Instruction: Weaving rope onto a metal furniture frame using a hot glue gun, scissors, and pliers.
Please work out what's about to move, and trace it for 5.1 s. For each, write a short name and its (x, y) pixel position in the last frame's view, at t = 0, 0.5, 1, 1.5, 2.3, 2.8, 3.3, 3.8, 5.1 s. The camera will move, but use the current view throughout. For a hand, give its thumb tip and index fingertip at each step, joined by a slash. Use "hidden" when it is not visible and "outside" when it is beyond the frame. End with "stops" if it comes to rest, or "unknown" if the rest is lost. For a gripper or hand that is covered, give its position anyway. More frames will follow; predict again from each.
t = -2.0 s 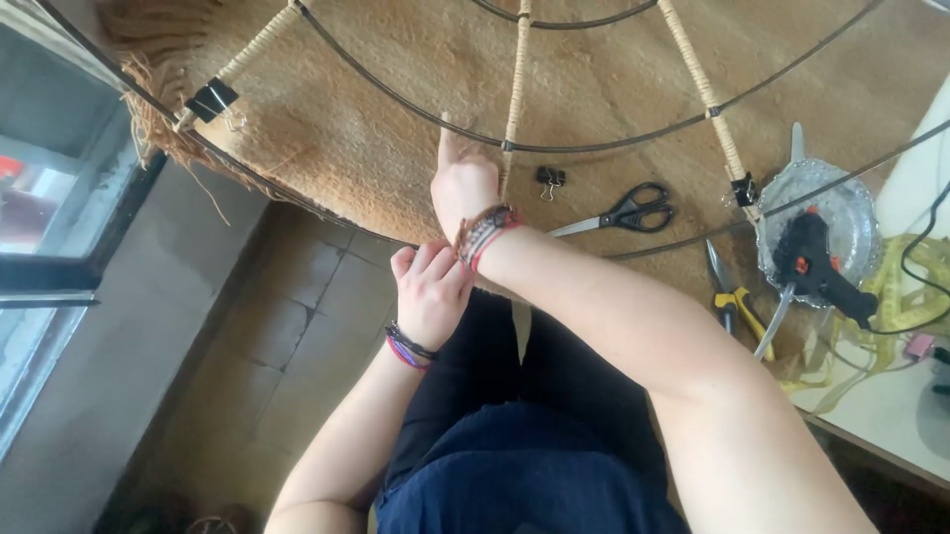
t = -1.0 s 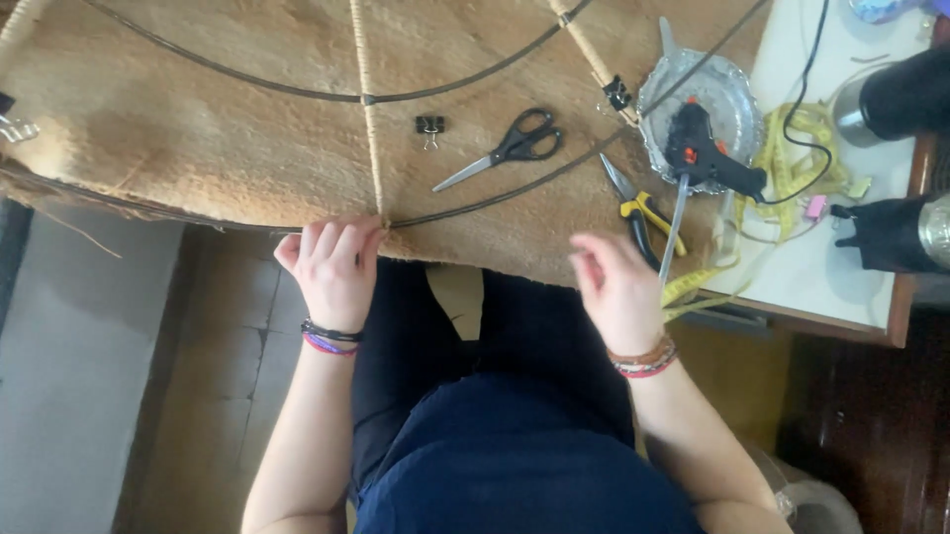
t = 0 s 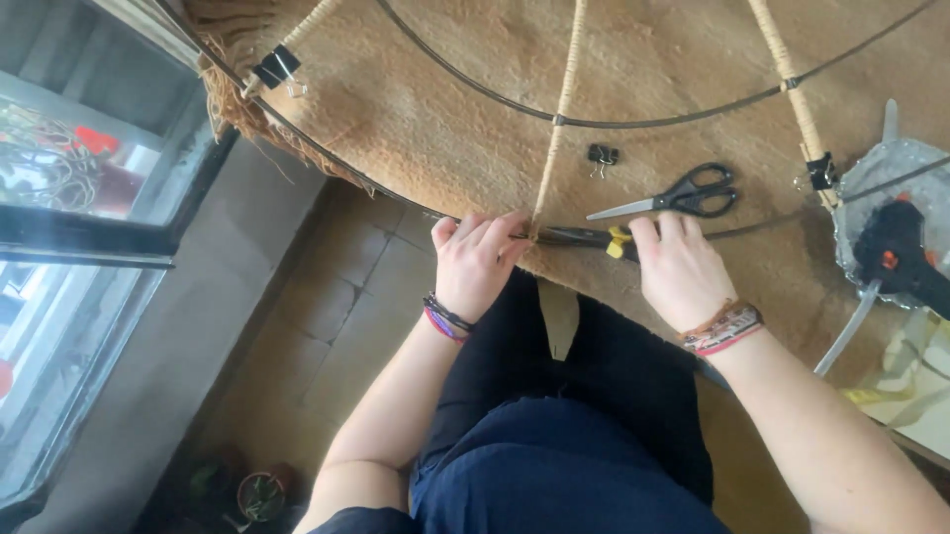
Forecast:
yellow and black pliers: (616, 242) (593, 237) (601, 238) (599, 242) (590, 237) (591, 236) (591, 234) (711, 291) (723, 278)
black hot glue gun: (900, 255) (900, 255) (900, 255) (900, 255) (900, 255) (900, 255) (900, 255) (900, 255) outside
left hand: (534, 240)/(522, 219) (532, 242)/(519, 212) (540, 246)/(533, 213) (545, 245)/(536, 227) (543, 246)/(543, 223) (542, 239)/(550, 218) (544, 241)/(547, 217) (548, 243)/(539, 221) (552, 232)/(527, 236)
right hand: (647, 252)/(644, 232) (625, 227)/(617, 221) (633, 232)/(622, 223) (630, 238)/(627, 233) (624, 233)/(618, 228) (622, 236)/(614, 222) (623, 237)/(618, 228) (717, 319)/(728, 275) outside

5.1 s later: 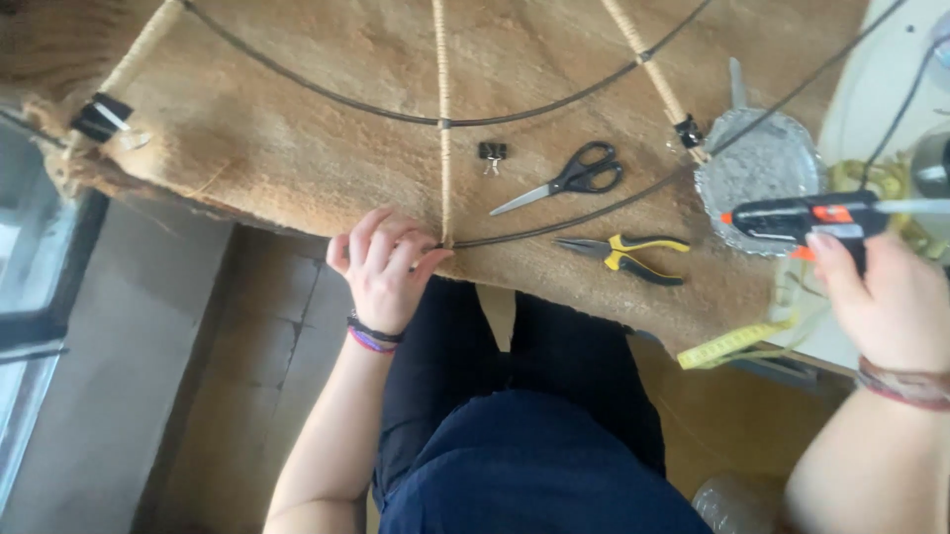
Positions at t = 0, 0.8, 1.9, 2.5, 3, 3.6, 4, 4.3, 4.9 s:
black hot glue gun: (813, 223) (526, 218) (514, 211) (501, 209) (497, 208) (498, 210) stops
round metal frame with rope-wrapped spokes: (444, 123) (448, 127) (470, 130) stops
left hand: (453, 239)/(429, 248) (438, 249)/(435, 251) (435, 262)/(457, 256) stops
right hand: (819, 239)/(834, 271) (540, 239)/(542, 266) (531, 232)/(524, 221) (514, 231)/(526, 252) (509, 227)/(538, 256) (510, 229)/(541, 256) (513, 233)/(539, 254) (518, 235)/(543, 255) (521, 236)/(543, 253)

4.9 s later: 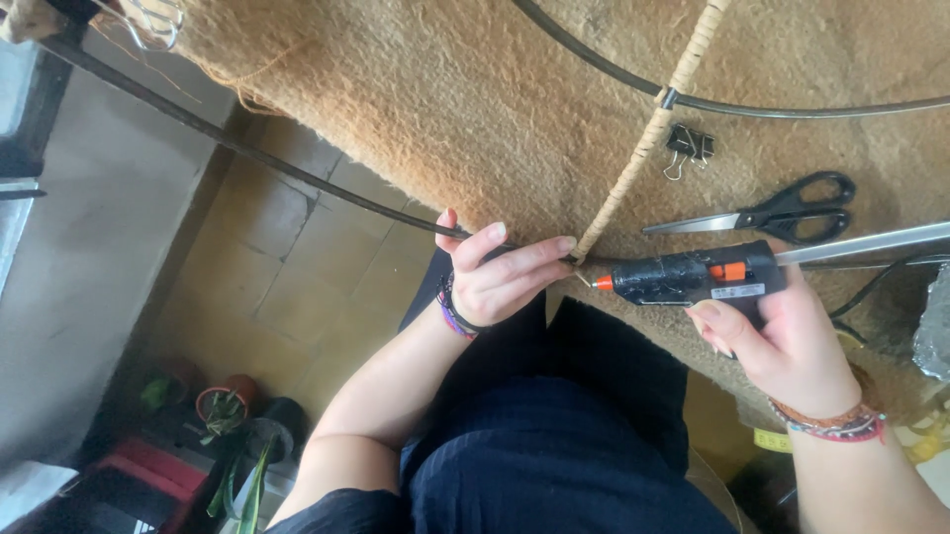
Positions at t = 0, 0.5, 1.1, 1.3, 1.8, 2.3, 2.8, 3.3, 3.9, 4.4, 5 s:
black hot glue gun: (705, 277) (705, 275) (714, 272) (702, 269) (698, 270) (700, 277) (935, 356) outside outside stops
left hand: (556, 269)/(573, 269) (559, 269)/(571, 269) (563, 268)/(567, 270) (563, 266)/(567, 268) (563, 267)/(566, 269) (564, 265)/(564, 269) (573, 261)/(553, 255) (587, 272)/(551, 263) (572, 266)/(561, 245) (558, 273)/(570, 245) (566, 274)/(570, 257)
right hand: (696, 299)/(713, 328) (697, 295)/(710, 332) (708, 294)/(722, 355) (694, 295)/(679, 301) (690, 295)/(694, 326) (693, 303)/(687, 331) (934, 393)/(868, 402) outside (646, 348)/(608, 303) (612, 317)/(587, 273) (612, 318)/(591, 269)

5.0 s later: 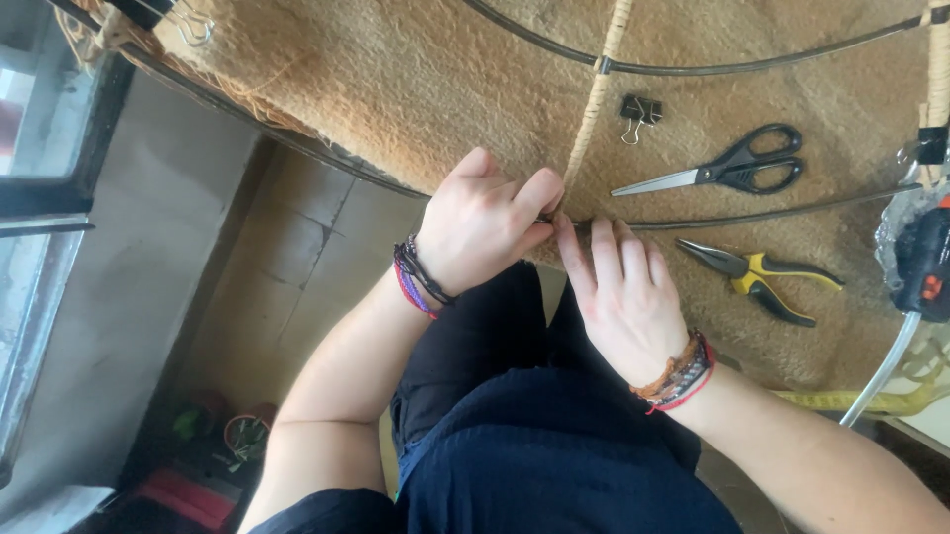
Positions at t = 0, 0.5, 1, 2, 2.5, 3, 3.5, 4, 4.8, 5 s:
left hand: (544, 233)/(540, 209) (540, 258)/(509, 261) (549, 223)/(515, 218) stops
right hand: (588, 267)/(562, 222) (599, 261)/(561, 217) (595, 262)/(560, 216) (609, 268)/(553, 209) (606, 262)/(551, 206) (603, 262)/(548, 206) (601, 260)/(548, 206) (597, 245)/(571, 189) (580, 274)/(578, 223) (586, 270)/(577, 214)

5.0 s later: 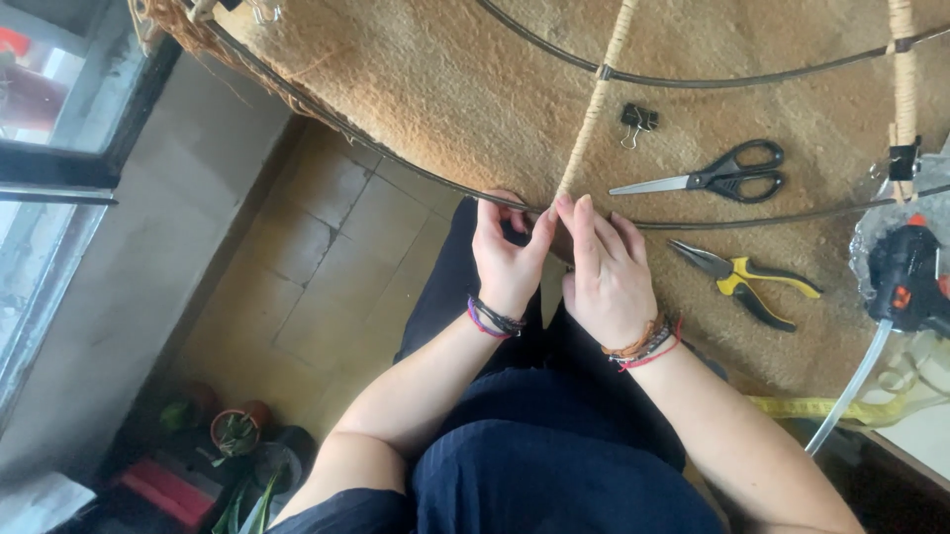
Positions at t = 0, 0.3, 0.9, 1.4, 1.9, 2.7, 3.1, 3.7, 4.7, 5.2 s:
left hand: (556, 210)/(520, 212) (554, 215)/(520, 214) (559, 256)/(550, 185) (540, 268)/(534, 237) (553, 278)/(546, 274) (542, 293)/(548, 276) (543, 295)/(549, 273) (541, 294)/(546, 276) (560, 291)/(554, 272) (564, 295)/(553, 271)
right hand: (586, 262)/(581, 202) (590, 261)/(588, 195) (582, 259)/(595, 195) (588, 264)/(593, 194) (583, 269)/(587, 195) (581, 269)/(589, 193) (582, 269)/(592, 195) (569, 201)/(566, 193) (560, 195)/(558, 187) (561, 196)/(558, 189)

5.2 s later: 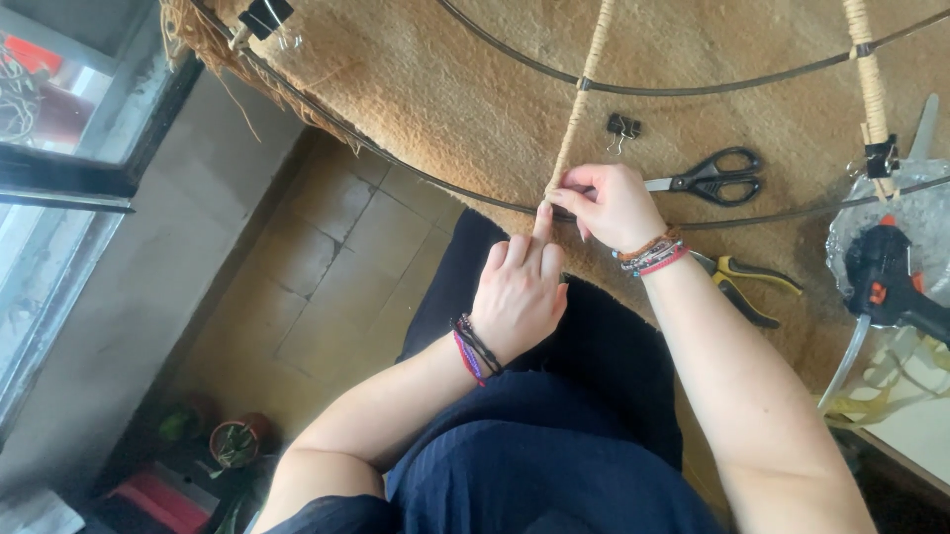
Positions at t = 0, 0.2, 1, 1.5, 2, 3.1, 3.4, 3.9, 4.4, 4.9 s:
small black binder clip: (623, 128) (623, 128) (623, 128) (633, 126) (650, 170) (609, 179) (609, 177) (586, 195) (579, 199) (574, 194)
round metal frame with rope-wrapped spokes: (583, 83) (584, 83) (588, 83) (594, 82) (589, 83) (593, 84) (596, 84) (608, 79) stops
left hand: (558, 289)/(547, 265) (558, 291)/(546, 269) (519, 232)/(512, 228) (537, 232)/(533, 211) (541, 199)/(537, 208) (547, 218)/(523, 210) (549, 218)/(520, 212) (553, 213)/(527, 206) stops
right hand: (554, 196)/(552, 190) (557, 187)/(551, 191) (574, 183)/(570, 186) (647, 113)/(647, 113) (672, 185)/(661, 170) (617, 195)/(614, 158) (617, 204)/(632, 179) (596, 212)/(602, 203) (589, 213)/(593, 206) (586, 211)/(589, 203)

